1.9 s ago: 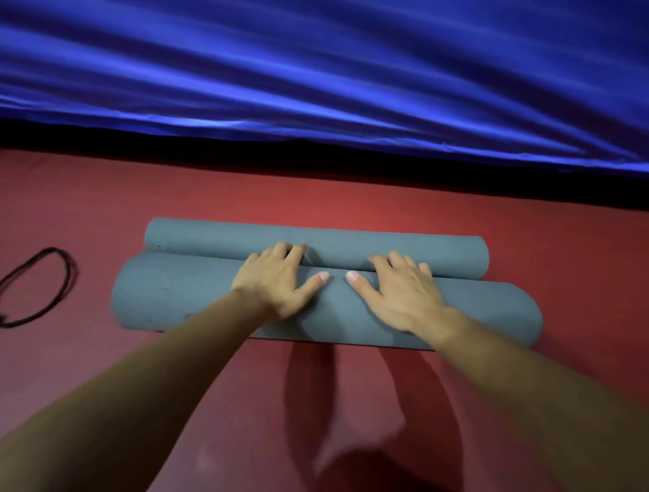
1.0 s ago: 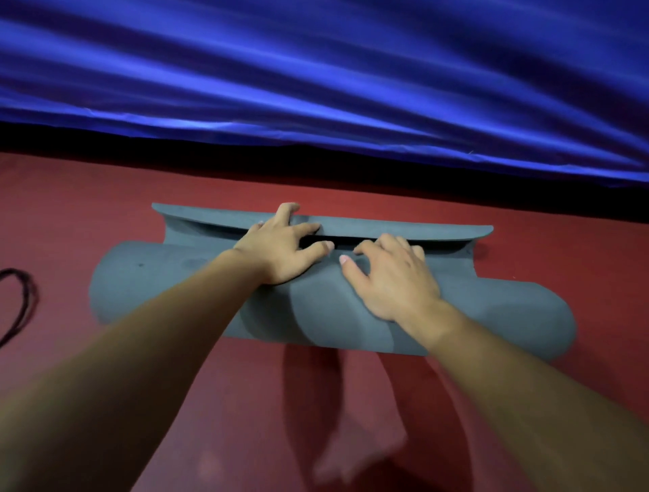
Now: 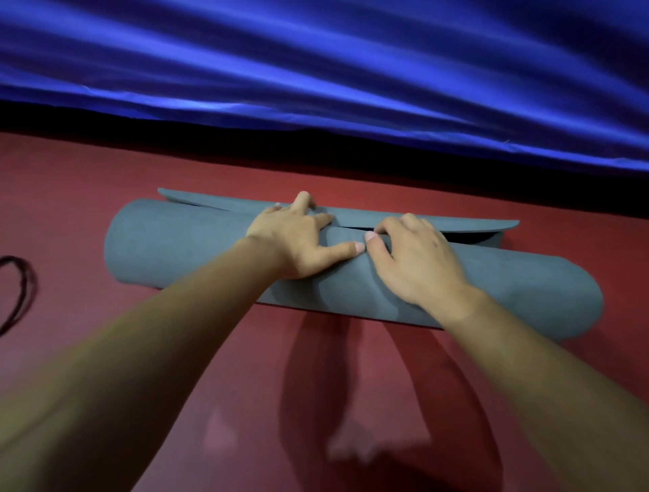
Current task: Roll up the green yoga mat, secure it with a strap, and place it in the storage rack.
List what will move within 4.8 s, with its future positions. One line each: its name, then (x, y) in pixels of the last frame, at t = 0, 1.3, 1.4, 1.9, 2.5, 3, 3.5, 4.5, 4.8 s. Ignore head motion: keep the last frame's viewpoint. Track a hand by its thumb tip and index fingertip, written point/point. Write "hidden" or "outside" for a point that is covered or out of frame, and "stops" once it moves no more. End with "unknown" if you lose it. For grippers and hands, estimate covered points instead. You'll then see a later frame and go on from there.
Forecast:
green yoga mat: (347, 270) (355, 235) (355, 233) (357, 226) (353, 258) (345, 294) (343, 319) outside hidden
left hand: (361, 244)/(332, 216) (341, 188)/(318, 186) (339, 204)/(310, 194) (358, 221)/(318, 193) (356, 288)/(336, 215) (373, 332)/(360, 234) (427, 264)/(395, 256) unknown
right hand: (371, 232)/(380, 239) (373, 203)/(386, 206) (371, 197)/(382, 201) (355, 191)/(371, 195) (366, 255)/(400, 226) (411, 276)/(487, 261) (471, 277)/(527, 317) unknown

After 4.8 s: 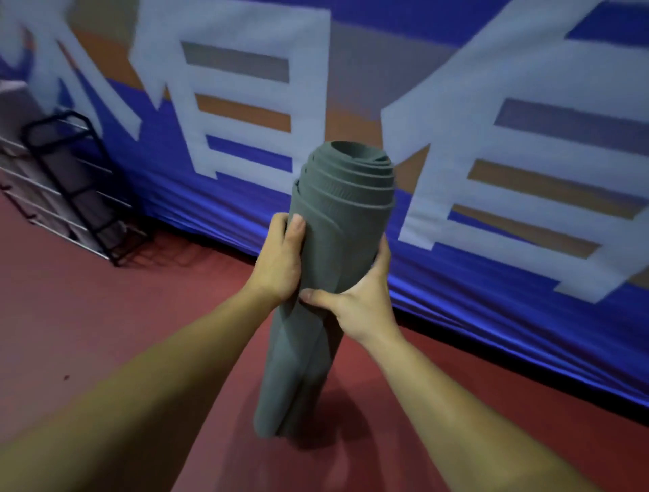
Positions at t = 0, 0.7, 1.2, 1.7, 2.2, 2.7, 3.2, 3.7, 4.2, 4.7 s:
green yoga mat: (319, 294) outside (45, 90) (77, 161) (102, 179) (104, 175) (113, 172) (109, 168) (105, 165) (105, 165)
left hand: (303, 213)/(305, 228) outside (9, 13)/(47, 39) (70, 109)/(94, 127) (96, 148)/(101, 136) (93, 130)/(102, 128) (106, 129)/(106, 123) (103, 125)/(102, 117) (127, 143)/(135, 135) (189, 282)/(196, 277)
right hand: (298, 295)/(373, 229) outside/(68, 29) (43, 0)/(93, 44) (80, 87)/(115, 117) (114, 133)/(140, 134) (124, 137)/(140, 136) (133, 134)/(157, 136) (129, 131)/(158, 135) (145, 148)/(170, 151) (200, 294)/(216, 291)

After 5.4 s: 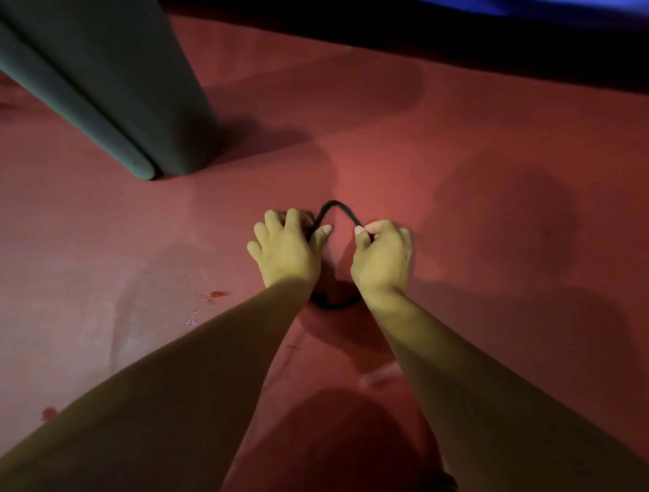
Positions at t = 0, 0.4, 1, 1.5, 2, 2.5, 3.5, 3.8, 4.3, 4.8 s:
green yoga mat: (107, 56) (107, 56) (107, 56) (107, 56) (107, 56) (107, 56) outside outside outside outside
black elastic loop strap: (338, 254) (323, 153) hidden hidden hidden hidden hidden hidden hidden hidden
left hand: (326, 221)/(302, 222) (289, 103)/(271, 123) unknown
right hand: (361, 227)/(364, 230) (377, 110)/(385, 120) unknown

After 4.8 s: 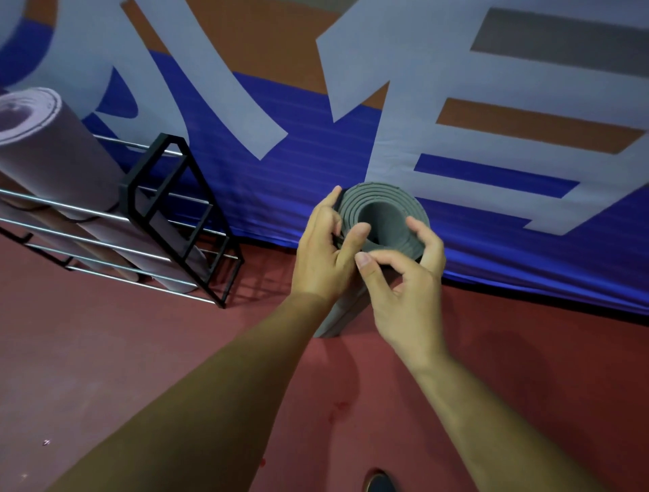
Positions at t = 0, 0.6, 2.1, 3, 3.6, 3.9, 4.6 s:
green yoga mat: (357, 272) (361, 270) (347, 263) (338, 266) (340, 280) (341, 285) (338, 280)
black elastic loop strap: (360, 252) (377, 251) (357, 254) (344, 263) (346, 278) (351, 291) (344, 294)
left hand: (368, 219)/(345, 236) (349, 254)/(351, 235) (360, 239)/(321, 194) (349, 249)/(320, 194) (344, 265)/(323, 220) (355, 273)/(320, 215) (344, 283)/(322, 237)
right hand: (362, 258)/(361, 261) (364, 264)/(388, 255) (346, 269)/(389, 216) (342, 248)/(365, 208) (348, 271)/(359, 244) (363, 269)/(375, 232) (347, 288)/(364, 242)

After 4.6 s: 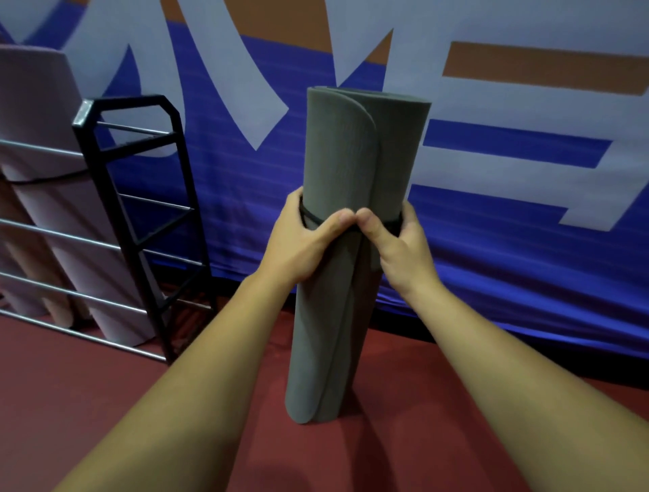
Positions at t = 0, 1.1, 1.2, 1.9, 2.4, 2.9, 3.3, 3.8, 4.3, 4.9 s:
green yoga mat: (340, 264) (339, 263) (340, 263) (344, 258) (339, 177) hidden hidden hidden hidden hidden
black elastic loop strap: (353, 225) (344, 258) (345, 263) (349, 262) (337, 204) hidden hidden hidden hidden hidden
left hand: (353, 212)/(320, 188) (341, 246)/(314, 215) (346, 229)/(305, 197) (351, 181)/(298, 149) (373, 69)/(291, 48) unknown
right hand: (357, 213)/(375, 196) (347, 250)/(364, 228) (345, 248)/(369, 219) (412, 148)/(389, 156) (375, 60)/(386, 105) unknown

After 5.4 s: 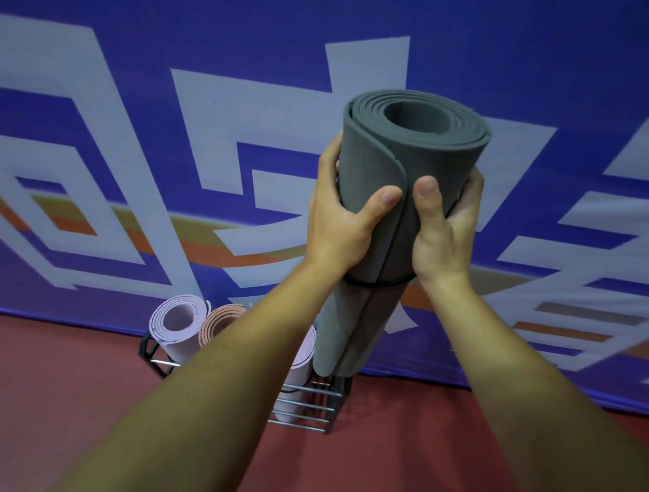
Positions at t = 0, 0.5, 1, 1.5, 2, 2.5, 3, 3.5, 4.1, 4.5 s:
green yoga mat: (380, 259) (364, 269) (372, 262) (371, 258) (357, 280) (337, 297) (331, 307) (330, 304) (327, 302) (335, 309)
black elastic loop strap: (377, 282) (361, 292) (367, 284) (368, 280) (351, 301) (333, 317) (330, 326) (328, 325) (325, 325) (330, 331)
left hand: (398, 179)/(345, 138) (383, 207)/(334, 162) (394, 200)/(342, 154) (394, 197)/(340, 154) (362, 235)/(326, 197) (329, 250)/(311, 226) (324, 226)/(318, 212) (319, 233)/(317, 222) (325, 231)/(322, 223) (338, 247)/(332, 234)
right hand: (424, 174)/(444, 159) (401, 204)/(421, 190) (412, 197)/(421, 188) (408, 196)/(419, 183) (377, 234)/(394, 215) (354, 256)/(371, 239) (363, 236)/(370, 220) (354, 242)/(359, 225) (362, 244)/(356, 242) (373, 261)/(364, 256)

